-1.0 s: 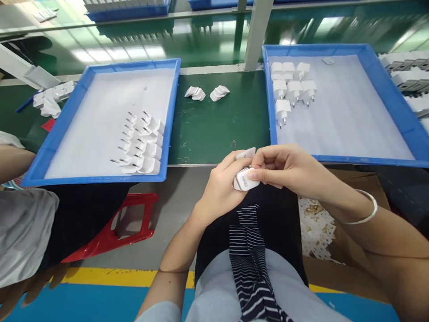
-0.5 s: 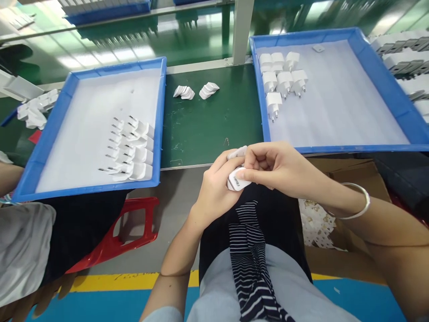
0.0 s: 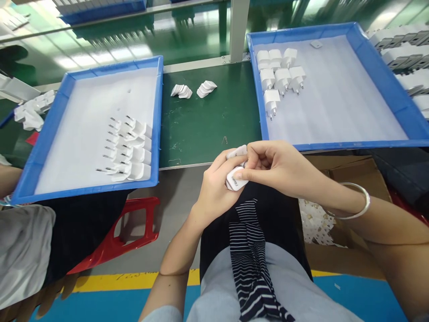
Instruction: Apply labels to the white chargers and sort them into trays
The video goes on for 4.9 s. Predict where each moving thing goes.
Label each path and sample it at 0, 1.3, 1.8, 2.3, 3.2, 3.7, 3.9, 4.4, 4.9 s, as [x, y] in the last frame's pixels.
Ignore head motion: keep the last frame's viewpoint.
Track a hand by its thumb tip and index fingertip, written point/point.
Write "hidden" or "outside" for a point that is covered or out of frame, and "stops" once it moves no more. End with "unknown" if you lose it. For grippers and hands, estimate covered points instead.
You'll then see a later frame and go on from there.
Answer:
white charger: [234, 180] [143, 132] hidden hidden [133, 104] stops
white charger: hidden [166, 126] hidden hidden [142, 108] stops
white charger: [282, 80] [282, 80] [282, 80] [282, 80] [279, 72] [278, 106] [300, 128] [318, 124] [323, 109]
white charger: [297, 78] [297, 78] [297, 78] [297, 78] [298, 85] [299, 88] [317, 93] [321, 94] [326, 94]
stack of white labels: [237, 152] hidden hidden hidden [215, 147] [256, 99] [253, 109] [265, 108] [279, 106]
white label: [237, 179] [134, 128] hidden hidden hidden hidden hidden hidden hidden
left hand: [249, 173]/[252, 164] [170, 133]/[161, 110] unknown
right hand: [235, 176]/[259, 175] [244, 150]/[239, 149] [274, 165]/[268, 170] [324, 115]/[310, 118] [273, 87]/[290, 53] [298, 98]/[297, 68] [307, 103]/[307, 72] [332, 127]/[307, 111] [349, 96]/[346, 57]

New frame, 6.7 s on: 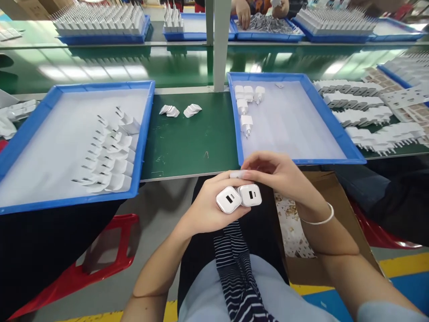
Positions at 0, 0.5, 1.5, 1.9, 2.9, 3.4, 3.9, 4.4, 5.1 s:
white charger: [229, 199] [219, 199] [229, 205] [228, 204] [230, 202] [232, 201] [233, 209] [232, 206] [236, 206]
white charger: [251, 195] [237, 192] [245, 195] [245, 195] [247, 194] [247, 193] [253, 207] [251, 205] hidden
stack of white labels: [237, 174] [227, 176] [234, 178] [234, 177] [236, 177] [237, 177] [242, 185] stops
white label: hidden [246, 163] [246, 195] [246, 195] [247, 193] [248, 193] [253, 207] [251, 205] hidden
left hand: [250, 208]/[255, 188] [242, 207]/[242, 184] [246, 205]/[250, 185] [250, 205]/[250, 185] [252, 204]/[253, 185] [253, 204]/[253, 184] [253, 220]/[258, 202] [253, 219]/[254, 197] [251, 208]/[253, 202]
right hand: [244, 174]/[245, 172] [249, 160]/[252, 166] [244, 191]/[257, 197] [242, 194]/[258, 196] [241, 191]/[258, 194] [242, 191]/[263, 190] [242, 187]/[250, 187] [245, 182]/[254, 187] [235, 208]/[247, 209]

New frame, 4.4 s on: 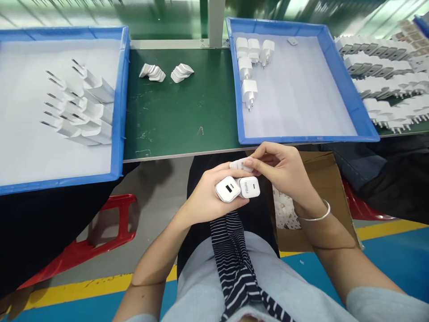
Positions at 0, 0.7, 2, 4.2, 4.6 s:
left hand: [251, 202]/[253, 179] [249, 190]/[251, 184] [247, 192]/[248, 190] unknown
right hand: [243, 162]/[253, 168] [231, 192]/[245, 192] [228, 192]/[248, 190] [256, 198]/[265, 197] [275, 55]/[277, 52]

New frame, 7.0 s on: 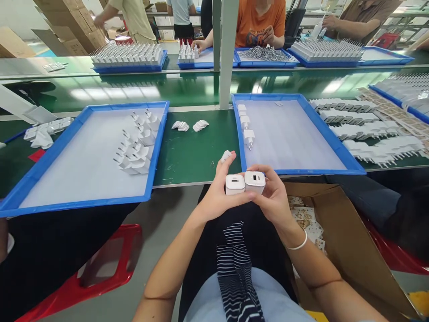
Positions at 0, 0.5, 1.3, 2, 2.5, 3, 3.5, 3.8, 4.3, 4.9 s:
white charger: [255, 182] [255, 182] [248, 184] [234, 185] [245, 205] [246, 199] [241, 191] [243, 193] stops
white charger: [235, 184] [234, 184] [229, 186] [216, 189] [227, 204] [229, 201] stops
stack of white labels: [225, 157] [238, 164] [234, 164] [231, 173] [244, 184] [244, 182] [236, 178] [235, 181] stops
white label: hidden hidden hidden hidden hidden hidden [257, 185] [247, 194] [245, 197] [243, 198]
left hand: [254, 196]/[240, 154] [259, 191]/[254, 166] [248, 197]/[248, 161] [243, 200]/[243, 178] [255, 225]/[258, 204] [255, 218]/[259, 194] [251, 206]/[250, 185] [251, 205]/[252, 186] [251, 207]/[252, 187] [253, 216]/[251, 189]
right hand: [244, 193]/[249, 172] [248, 191]/[253, 177] [239, 202]/[244, 168] [239, 200]/[244, 159] [243, 179]/[240, 181] [248, 182]/[253, 185] [257, 183]/[255, 180] [244, 190]/[247, 189] [242, 192]/[247, 192] [242, 194]/[248, 196]

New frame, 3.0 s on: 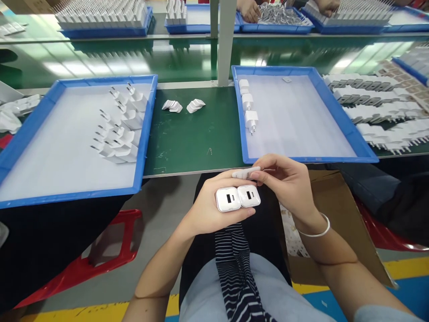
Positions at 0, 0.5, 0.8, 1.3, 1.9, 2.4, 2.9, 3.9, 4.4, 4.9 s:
white charger: [249, 196] [242, 186] [244, 189] [244, 190] [244, 189] [244, 189] [249, 194] hidden hidden hidden
stack of white labels: [245, 174] [235, 169] [234, 172] [235, 174] [234, 175] [235, 174] [238, 177] stops
white label: hidden [260, 177] [249, 187] [245, 190] [243, 191] [243, 191] [247, 196] hidden hidden hidden
left hand: [256, 214]/[262, 188] [251, 199]/[252, 176] [251, 198]/[253, 178] [251, 201]/[254, 180] [253, 209]/[253, 182] [255, 207]/[254, 181] [257, 215]/[257, 188] [247, 197]/[250, 187] stops
right hand: [249, 173]/[255, 176] [259, 174]/[258, 171] [245, 184]/[248, 181] [243, 185]/[248, 185] [242, 186]/[249, 188] [242, 187]/[250, 189] [245, 180]/[253, 178] [230, 198]/[246, 202] [228, 198]/[244, 202] [229, 196]/[250, 200]

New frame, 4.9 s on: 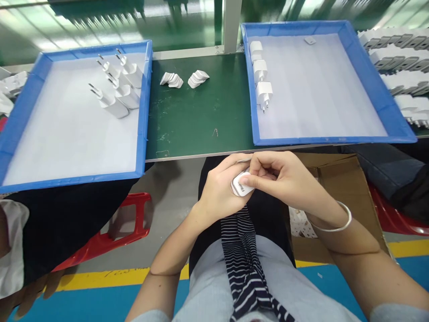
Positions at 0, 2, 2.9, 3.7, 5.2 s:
white charger: [242, 184] hidden [79, 159] stops
white charger: [264, 92] [264, 92] [276, 99] [260, 81] [244, 173]
white charger: [260, 69] [260, 69] [260, 69] hidden [267, 167]
stack of white labels: [243, 160] hidden [214, 126] [212, 124] [270, 146]
left hand: [253, 180]/[261, 172] [149, 141]/[128, 141] [223, 141]/[227, 136] [223, 136]/[225, 131] [286, 191]/[285, 170]
right hand: [236, 180]/[260, 184] [271, 130]/[274, 131] [275, 97]/[272, 98] [256, 85]/[271, 66] [287, 148]/[285, 136]

